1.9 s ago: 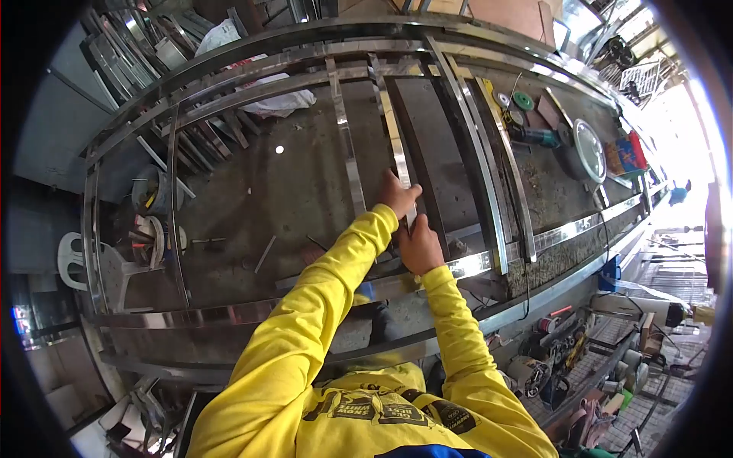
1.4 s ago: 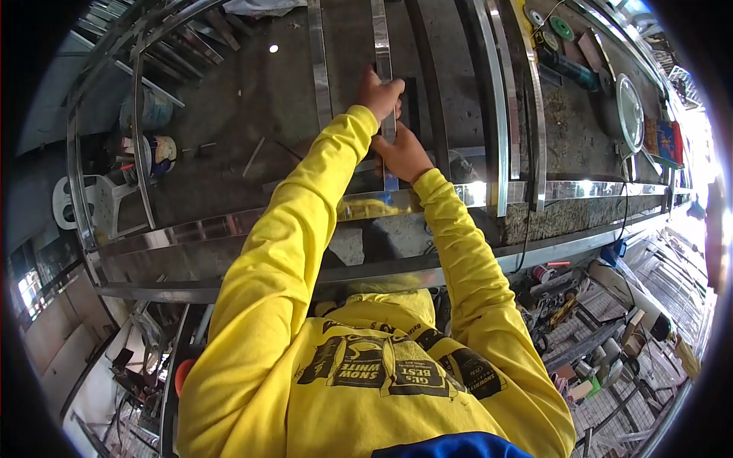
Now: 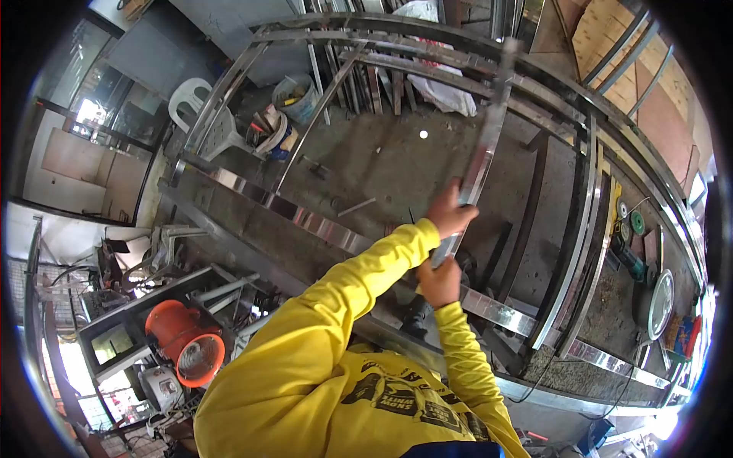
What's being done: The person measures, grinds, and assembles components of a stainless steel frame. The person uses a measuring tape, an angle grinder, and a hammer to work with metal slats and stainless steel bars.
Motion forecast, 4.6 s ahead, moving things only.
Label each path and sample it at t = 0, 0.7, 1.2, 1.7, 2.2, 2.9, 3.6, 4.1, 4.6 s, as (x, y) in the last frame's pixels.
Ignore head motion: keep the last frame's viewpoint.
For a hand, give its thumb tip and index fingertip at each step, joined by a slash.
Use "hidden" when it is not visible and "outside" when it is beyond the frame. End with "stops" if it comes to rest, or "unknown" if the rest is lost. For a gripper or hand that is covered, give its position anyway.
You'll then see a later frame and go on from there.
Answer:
stainless steel square tube: (481, 160) (398, 127) (390, 126) (357, 119) (349, 122) (335, 210) (414, 326) (421, 328) (433, 344)
left hand: (473, 208)/(465, 187) (390, 166)/(387, 160) (381, 161)/(379, 154) (352, 151)/(350, 143) (342, 149)/(342, 144) (339, 181)/(333, 146) (418, 354)/(429, 340) (427, 356)/(439, 344) (439, 381)/(448, 348)
right hand: (423, 258)/(432, 258) (350, 201)/(365, 208) (342, 196)/(356, 201) (315, 186)/(333, 190) (309, 181)/(322, 189) (325, 260)/(342, 252) (453, 408)/(468, 408) (515, 423)/(522, 423) (637, 276)/(626, 284)

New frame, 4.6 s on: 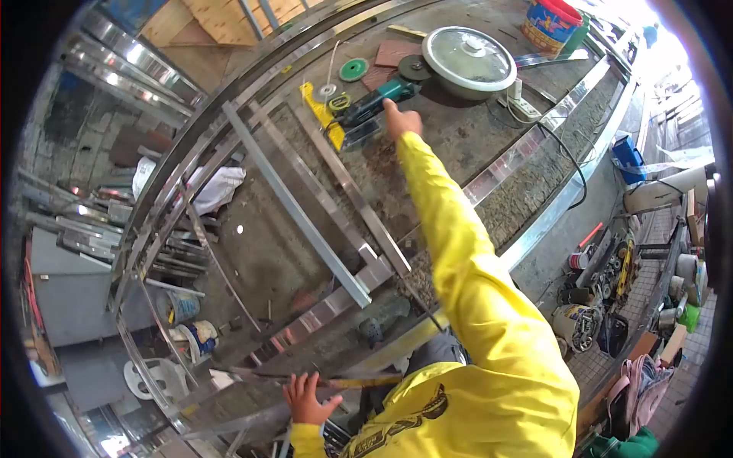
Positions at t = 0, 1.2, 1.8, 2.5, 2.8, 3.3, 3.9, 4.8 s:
teal angle grinder: (378, 101) (442, 135) (549, 380) outside outside (453, 448) (419, 448) (426, 357)
left hand: (341, 399)/(316, 376) (365, 366)/(354, 356) (384, 371)/(382, 363) outside outside outside/(432, 450) outside/(416, 450) (429, 369)/(425, 369)
right hand: (385, 103)/(401, 117) (433, 144)/(431, 133) (538, 417)/(555, 359) outside outside (478, 455)/(458, 437) outside/(446, 439) (474, 385)/(471, 386)

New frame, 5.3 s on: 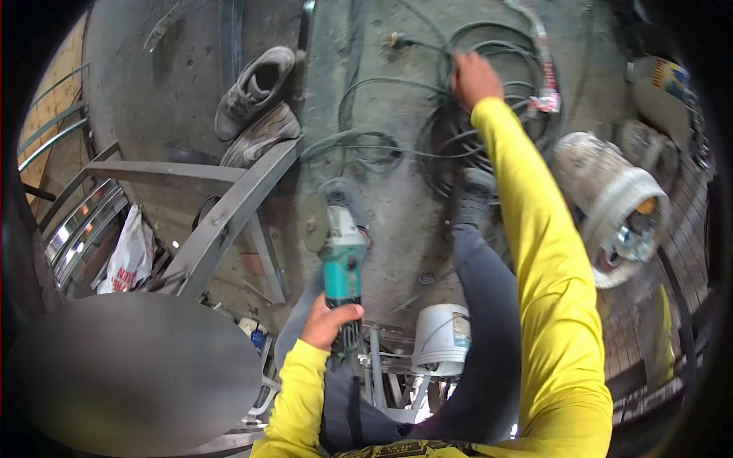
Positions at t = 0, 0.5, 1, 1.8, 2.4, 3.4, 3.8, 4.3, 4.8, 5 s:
teal angle grinder: (340, 269) (361, 294) hidden hidden hidden hidden hidden hidden outside outside
grinder power plug and cord: (401, 41) (485, 136) hidden hidden hidden hidden hidden hidden hidden hidden
left hand: (356, 310)/(355, 299) (378, 339)/(374, 326) unknown
right hand: (455, 74)/(459, 64) (496, 172)/(503, 163) unknown

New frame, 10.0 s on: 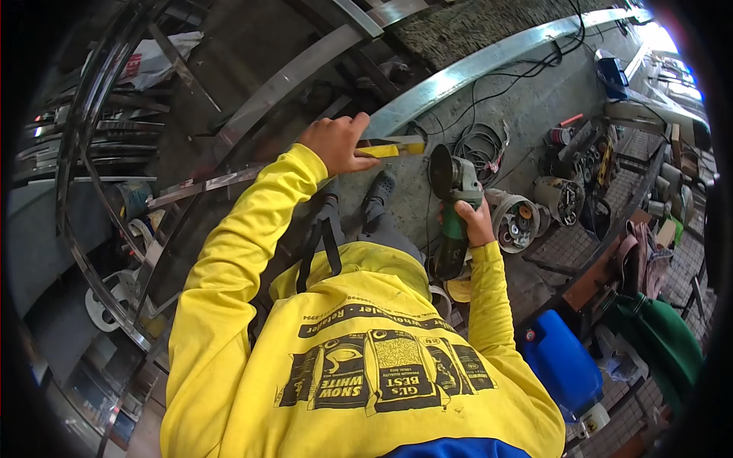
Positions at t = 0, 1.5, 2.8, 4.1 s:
teal angle grinder: (457, 206) (449, 195) (449, 199) (454, 222)
right hand: (459, 204)/(459, 178) (445, 186)/(451, 158) (444, 191)/(452, 162) (450, 216)/(456, 183)

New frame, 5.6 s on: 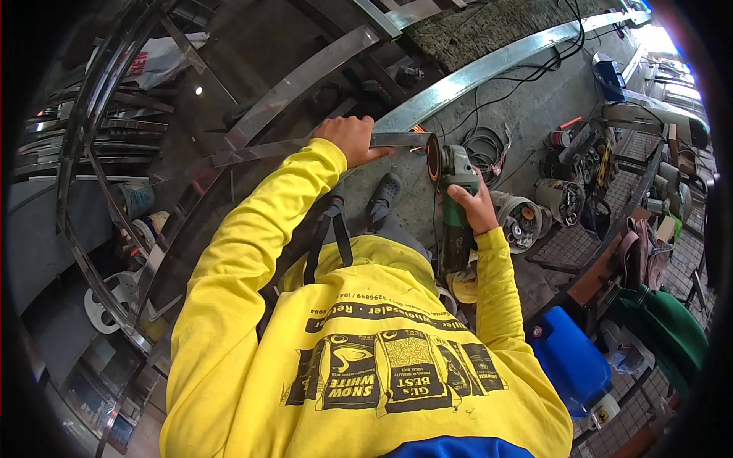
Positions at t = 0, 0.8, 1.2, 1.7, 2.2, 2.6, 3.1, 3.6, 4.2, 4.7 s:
stainless steel square tube: (295, 147) (293, 147) (293, 148) (295, 147) (268, 148) (267, 130) (241, 104) (177, 133) (132, 155) (128, 151)
teal angle grinder: (456, 197) (457, 194) (457, 194) (469, 223) (499, 112) (513, 11) outside outside outside outside
left hand: (391, 152)/(360, 130) (392, 153)/(361, 130) (392, 155)/(361, 132) (389, 153)/(362, 126) (499, 215)/(487, 162) (403, 151)/(391, 107) (260, 113)/(231, 116) (183, 113)/(169, 144) (90, 98)/(105, 112) (122, 130)/(137, 131)
right hand: (451, 188)/(459, 164) (452, 187)/(459, 163) (454, 185)/(463, 160) (469, 230)/(467, 196) (521, 126)/(491, 100) (499, 31)/(502, 24) outside outside (150, 201)/(163, 183) (127, 162)/(137, 165)

